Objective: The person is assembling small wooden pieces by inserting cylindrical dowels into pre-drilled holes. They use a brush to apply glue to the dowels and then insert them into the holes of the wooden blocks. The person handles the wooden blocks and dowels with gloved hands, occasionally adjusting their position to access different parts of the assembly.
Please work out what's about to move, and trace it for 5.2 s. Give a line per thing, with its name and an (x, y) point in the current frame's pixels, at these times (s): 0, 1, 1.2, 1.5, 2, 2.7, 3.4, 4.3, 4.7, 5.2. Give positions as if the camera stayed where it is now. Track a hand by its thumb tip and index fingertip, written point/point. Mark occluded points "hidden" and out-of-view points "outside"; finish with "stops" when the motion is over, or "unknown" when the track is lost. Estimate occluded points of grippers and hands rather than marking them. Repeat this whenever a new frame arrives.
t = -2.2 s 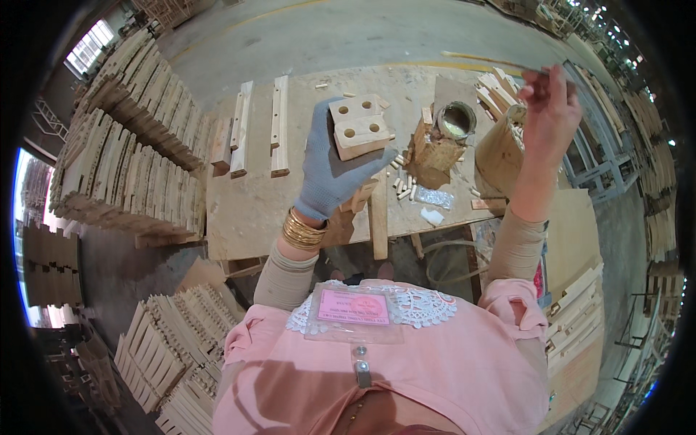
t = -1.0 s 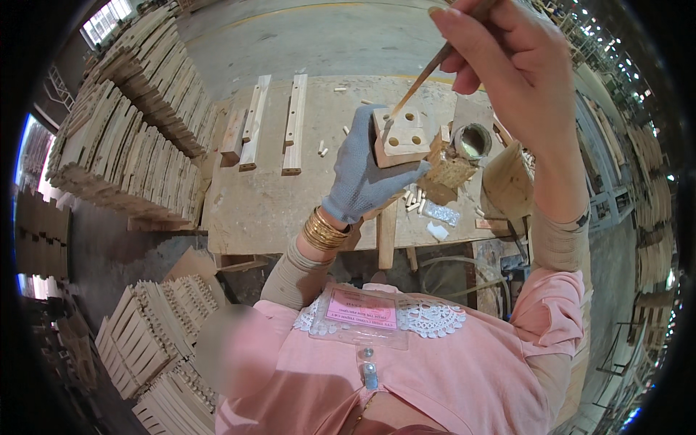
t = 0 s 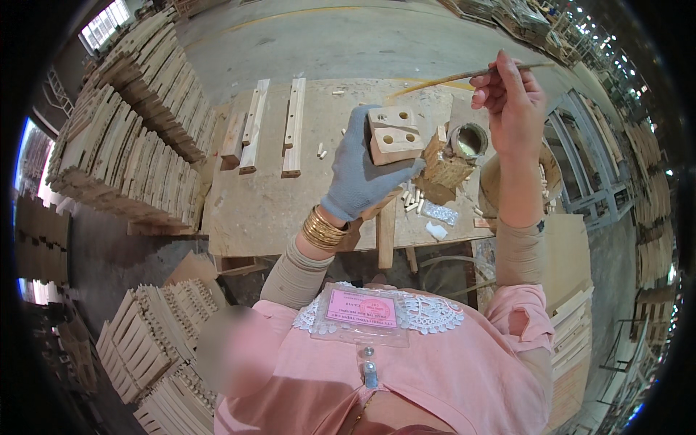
pair of drilled wooden bars: (394, 153) (387, 151) (387, 151) (388, 151) (386, 151) (372, 149) (369, 150) (375, 152) (385, 151) (386, 154)
thin glue brush: (468, 75) (480, 88) (475, 78) (448, 78) (490, 86) (544, 93) (504, 131) (507, 149) (521, 136) (475, 89)
left hand: (424, 166)/(392, 122) (416, 163)/(387, 118) (418, 162)/(388, 117) (418, 162)/(388, 117) (418, 163)/(388, 116) (404, 160)/(375, 113) (394, 160)/(370, 111) (401, 162)/(376, 112) (411, 165)/(384, 119) (413, 164)/(383, 120)
right hand: (505, 58)/(492, 66) (517, 58)/(505, 62) (494, 51)/(482, 52) (458, 46)/(458, 60) (508, 85)/(491, 91) (577, 113)/(564, 105) (502, 118)/(500, 125) (519, 155)/(512, 157) (545, 139)/(538, 138) (483, 48)/(474, 62)

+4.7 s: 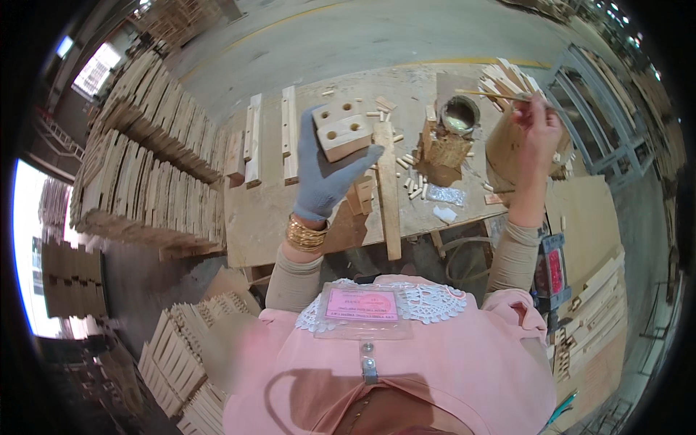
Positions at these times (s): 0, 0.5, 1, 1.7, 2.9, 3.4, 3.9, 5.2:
pair of drilled wooden bars: (347, 146) (351, 148) (354, 148) (350, 150) (338, 164) (338, 141) (335, 145) (340, 158)
thin glue brush: (502, 97) (368, 60) (329, 76) (369, 64) (491, 91) stops
short wooden dowel: hidden hidden hidden hidden hidden hidden (326, 101) (291, 97)
left hand: (377, 154)/(340, 115) (381, 153)/(341, 116) (381, 153)/(341, 119) (381, 156)/(342, 116) (319, 146)/(306, 127) (365, 142)/(329, 110) (364, 147)/(326, 112) (339, 145)/(301, 115)
right hand: (534, 96)/(526, 96) (375, 14)/(381, 32) (309, 57)/(324, 53) (418, 35)/(395, 41) (534, 113)/(533, 113) (541, 87)/(539, 85) (323, 84)/(323, 78) (540, 130)/(541, 126)

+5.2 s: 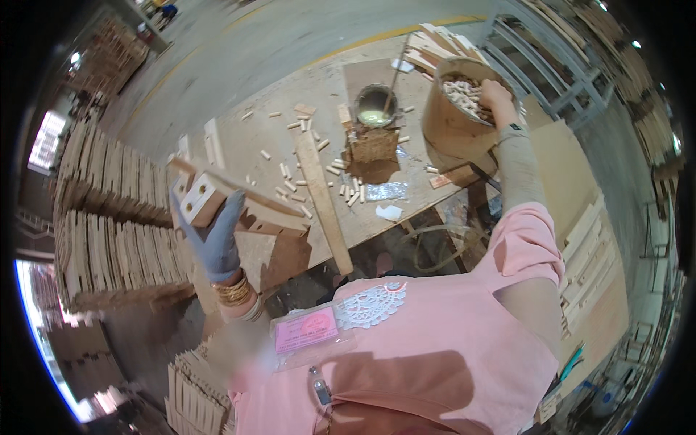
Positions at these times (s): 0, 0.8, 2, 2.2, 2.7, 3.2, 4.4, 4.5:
pair of drilled wooden bars: (246, 209) (227, 195) (251, 204) (248, 203) (229, 193) (238, 190) (242, 218) (243, 218)
short wooden dowel: (181, 165) (203, 147) (184, 155) (178, 164) (203, 145) hidden (177, 167) (177, 167)
short wooden dowel: hidden (202, 174) (191, 174) (186, 185) (218, 165) (236, 157) (190, 182) (189, 184)
short wooden dowel: hidden hidden hidden hidden hidden (181, 182) (166, 187) (166, 188)
left hand: (239, 198)/(198, 176) (257, 186)/(212, 165) (234, 191)/(203, 168) (228, 199)/(218, 185) (257, 191)/(216, 163) (264, 184)/(220, 162) (230, 200)/(203, 182) (232, 203)/(201, 182)
right hand: (487, 95)/(487, 90) (206, 165)/(200, 154) (480, 62)/(482, 59) (496, 87)/(496, 83) (482, 61)/(483, 57) (178, 164)/(172, 155) (227, 92)/(232, 65) (263, 62)/(271, 41)

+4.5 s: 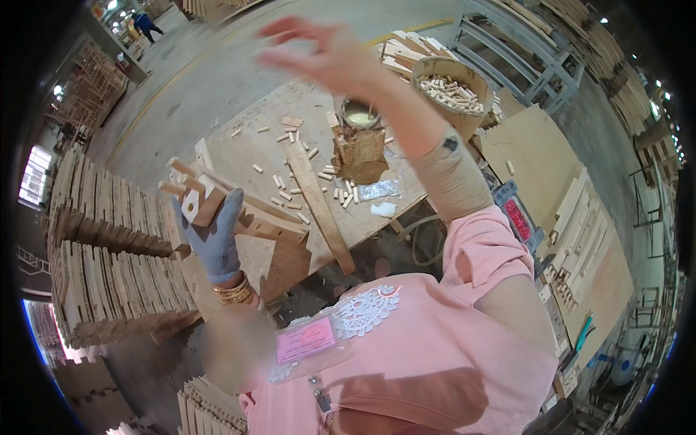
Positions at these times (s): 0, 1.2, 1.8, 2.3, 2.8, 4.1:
pair of drilled wooden bars: (248, 214) (234, 188) (233, 185) (196, 203) (197, 200) (195, 208)
short wooden dowel: (194, 184) hidden (230, 141) (186, 171) (189, 170) (189, 177)
short wooden dowel: (171, 189) hidden (197, 155) (160, 183) (164, 178) (166, 184)
long wooden tapping stick: (319, 207) (319, 207) (319, 207) (319, 207) (266, 87) (122, 189)
left hand: (237, 199)/(204, 182) (260, 176)/(219, 160) (261, 172)/(214, 153) (218, 191)/(187, 184) (214, 192)/(186, 180) (214, 196)/(180, 187)
right hand: (263, 64)/(268, 46) (183, 180)/(172, 171) (199, 179)/(188, 171) (327, 224)/(339, 186) (321, 135)/(325, 84) (220, 183)/(158, 128)

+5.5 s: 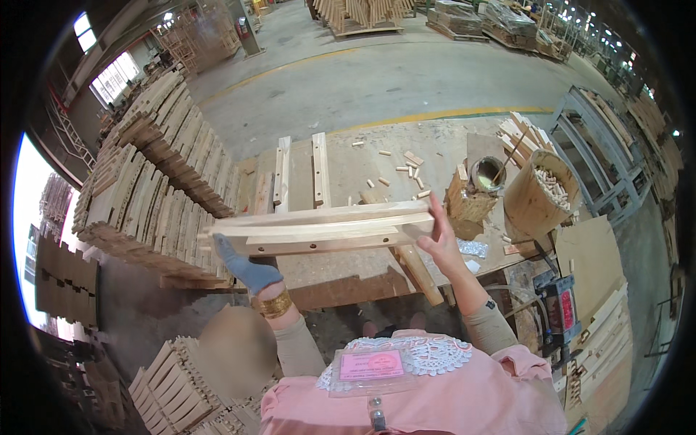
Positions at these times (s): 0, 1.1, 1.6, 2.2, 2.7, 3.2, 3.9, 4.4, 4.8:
pair of drilled wooden bars: (324, 229) (291, 252) (300, 246) (360, 220) (367, 225) (363, 225) (353, 226) (346, 230) (344, 229)
thin glue brush: (506, 162) (506, 162) (501, 151) (516, 153) (498, 147) (495, 147) (494, 142) (497, 139) (482, 149)
left hand: (218, 237)/(221, 221) (279, 268)/(246, 225) (265, 251)/(246, 226) (355, 228)/(325, 194) (363, 228)/(336, 197) (357, 223)/(330, 193) (346, 229)/(318, 203) (339, 234)/(307, 204) (337, 237)/(313, 211)
right hand: (416, 238)/(435, 193) (330, 206)/(330, 141) (491, 140)/(495, 149) (508, 143)/(507, 149) (490, 137)/(491, 148) (485, 142)/(494, 143) (486, 135)/(491, 141) (490, 129)/(495, 133) (478, 145)/(478, 144)

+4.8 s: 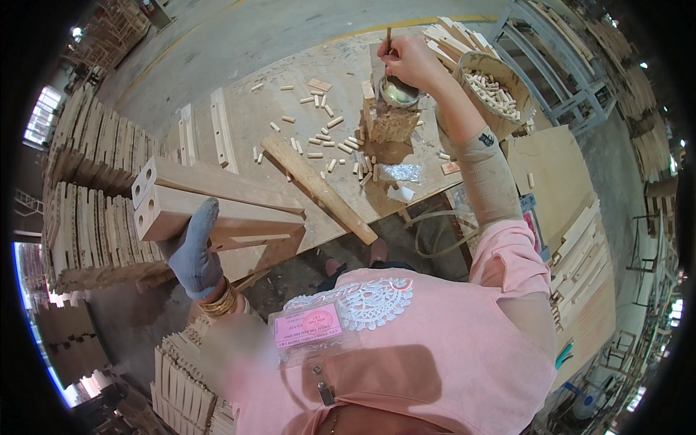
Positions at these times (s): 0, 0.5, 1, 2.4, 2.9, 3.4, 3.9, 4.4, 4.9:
pair of drilled wooden bars: (217, 203) (214, 206) (213, 210) (221, 210) (222, 203) (231, 189) (219, 188) (220, 188) (226, 182)
thin glue brush: (388, 60) (411, 58) (409, 82) (434, 73) (454, 78) (462, 87) (493, 66) (458, 89) (472, 71)
left hand: (211, 216)/(181, 196) (196, 212)/(177, 194) (199, 219)/(173, 195) (189, 226)/(183, 211) (183, 215)/(168, 197) (216, 199)/(183, 177) (234, 196)/(196, 168) (252, 198)/(198, 163) (270, 191)/(211, 149)
right hand: (384, 57)/(385, 55) (397, 60)/(407, 64) (394, 84)/(405, 87) (423, 76)/(425, 80) (444, 80)/(440, 82) (479, 86)/(470, 90) (516, 78)/(509, 71) (470, 90)/(464, 86) (497, 77)/(486, 79)

